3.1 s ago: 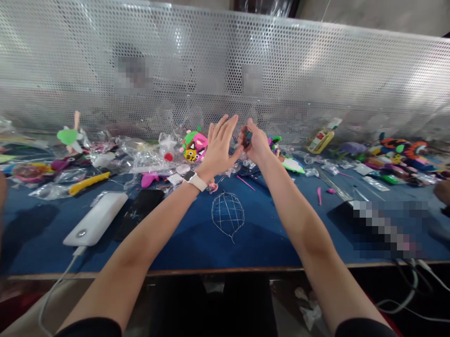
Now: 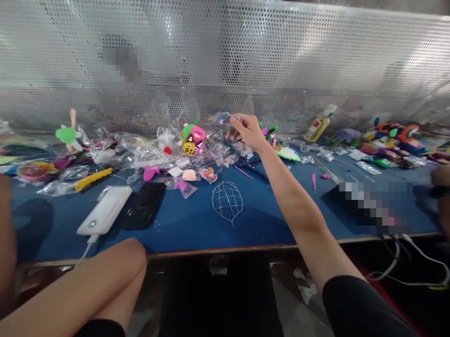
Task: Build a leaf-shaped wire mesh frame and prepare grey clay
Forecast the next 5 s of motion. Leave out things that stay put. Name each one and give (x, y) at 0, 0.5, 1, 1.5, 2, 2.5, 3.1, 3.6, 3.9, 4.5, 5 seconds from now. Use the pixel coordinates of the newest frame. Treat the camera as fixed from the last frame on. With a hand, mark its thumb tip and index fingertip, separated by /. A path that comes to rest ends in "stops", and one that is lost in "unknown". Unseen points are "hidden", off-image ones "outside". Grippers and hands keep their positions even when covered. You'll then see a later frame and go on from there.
lump of grey clay: (224, 119) (223, 120) (223, 130) (226, 122) (221, 124) (226, 121) (221, 126) (223, 121) (229, 118) (220, 125) (216, 123)
right hand: (229, 116)/(230, 127) (228, 117)/(230, 128) (229, 112)/(233, 130) (222, 124)/(223, 129) (224, 129)/(229, 134) (230, 120)/(235, 124) (216, 127)/(225, 137) (221, 119)/(224, 120) (228, 113)/(228, 114) (221, 123)/(218, 122) (216, 128)/(214, 110)

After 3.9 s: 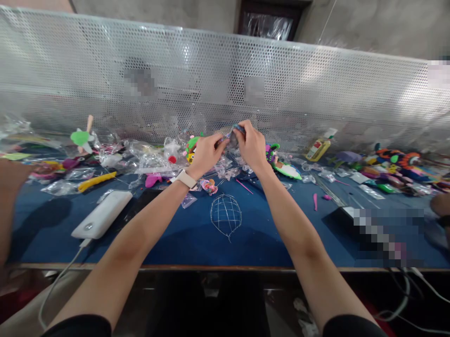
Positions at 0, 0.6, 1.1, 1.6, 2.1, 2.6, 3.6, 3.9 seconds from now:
lump of grey clay: (234, 134) (225, 140) (222, 138) (229, 140) (227, 135) (239, 136) (242, 138) (261, 131)
left hand: (229, 140)/(220, 151) (222, 131)/(225, 137) (230, 138)/(228, 120) (223, 137)/(220, 144) (223, 137)/(213, 147) (234, 148)/(230, 157) (236, 149)/(230, 156) (231, 145)/(226, 152)
right hand: (234, 129)/(234, 130) (227, 138)/(224, 137) (222, 142)/(221, 125) (222, 141)/(221, 136) (229, 133)/(229, 134) (247, 129)/(245, 129) (244, 124)/(244, 137) (262, 123)/(249, 134)

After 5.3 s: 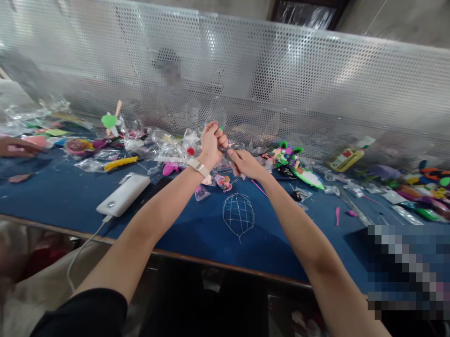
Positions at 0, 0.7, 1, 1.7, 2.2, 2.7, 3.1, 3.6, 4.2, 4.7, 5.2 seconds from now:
lump of grey clay: (224, 148) (222, 153) (227, 146) (242, 144) (238, 138) (234, 132) (228, 135) (234, 134) (242, 132) (279, 141) (264, 145)
left hand: (220, 127)/(217, 126) (210, 118)/(223, 131) (229, 124)/(231, 130) (236, 121)/(247, 127) (247, 135)/(257, 147) (227, 123)/(231, 129) (225, 113)/(227, 125) (214, 118)/(219, 125) (224, 111)/(243, 125) (252, 127)/(266, 143) (255, 140)/(255, 139)
right hand: (225, 149)/(232, 163) (218, 159)/(228, 168) (227, 145)/(238, 163) (240, 141)/(233, 137) (239, 142)/(252, 160) (232, 146)/(225, 140) (229, 154)/(222, 156) (228, 167)/(233, 173) (234, 148)/(240, 121) (295, 113)/(277, 133) (286, 112)/(272, 133)

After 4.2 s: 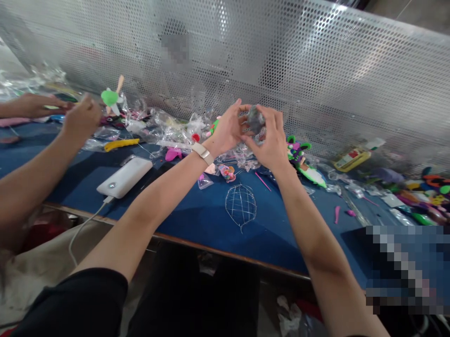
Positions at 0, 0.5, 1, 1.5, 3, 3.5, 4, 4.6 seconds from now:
lump of grey clay: (254, 120) (293, 133) (276, 136) (283, 139) (261, 124) (264, 123) (274, 121) (280, 114)
left hand: (236, 95)/(255, 112) (267, 114)/(279, 134) (266, 129)/(266, 129) (257, 128)/(266, 121) (265, 136)/(274, 110) (268, 126)/(258, 132) (273, 110)/(247, 134) (271, 125)/(263, 139)
right hand: (244, 136)/(254, 107) (316, 101)/(292, 123) (307, 99)/(286, 123) (296, 102)/(272, 125) (269, 113)/(263, 115) (262, 124)/(262, 138) (280, 114)/(274, 141) (295, 106)/(292, 121)

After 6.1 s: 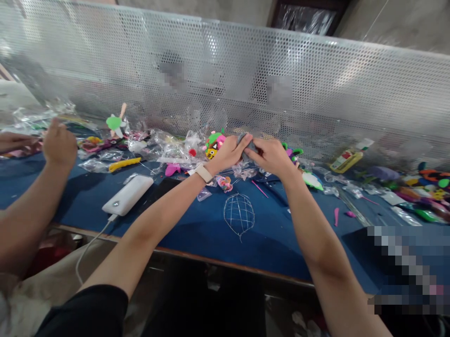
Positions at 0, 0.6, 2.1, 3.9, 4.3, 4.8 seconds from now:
lump of grey clay: (247, 141) (255, 140) (228, 174) (235, 181) (234, 176) (243, 176)
left hand: (253, 133)/(241, 156) (253, 143)/(249, 147) (233, 176)/(228, 173) (240, 179)/(236, 182) (241, 177)/(237, 175) (241, 183)/(244, 167)
right hand: (245, 150)/(256, 156) (252, 143)/(255, 154) (238, 324)/(242, 320) (237, 285)/(234, 262) (231, 219)/(227, 216) (240, 180)/(240, 173)

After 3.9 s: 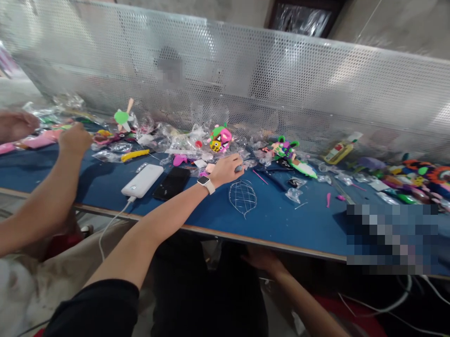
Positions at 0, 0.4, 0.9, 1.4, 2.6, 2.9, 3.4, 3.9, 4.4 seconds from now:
lump of grey clay: (238, 168) (237, 163) (246, 162) (247, 159) (239, 158) (248, 159) (248, 165) (248, 165) (253, 163)
left hand: (243, 165)/(239, 168) (243, 164)/(240, 162) (244, 169)/(246, 155) (242, 162)/(242, 157) (240, 158)/(243, 156) (247, 169)/(248, 154) (248, 157)/(242, 168) (242, 156)/(244, 170) (240, 162)/(253, 152)
right hand: (240, 260)/(237, 242) (239, 191)/(234, 191) (243, 165)/(243, 160) (252, 160)/(250, 167) (257, 159)/(257, 159) (253, 161)/(253, 161) (253, 161)/(246, 160) (242, 168)/(242, 159) (243, 171)/(250, 157)

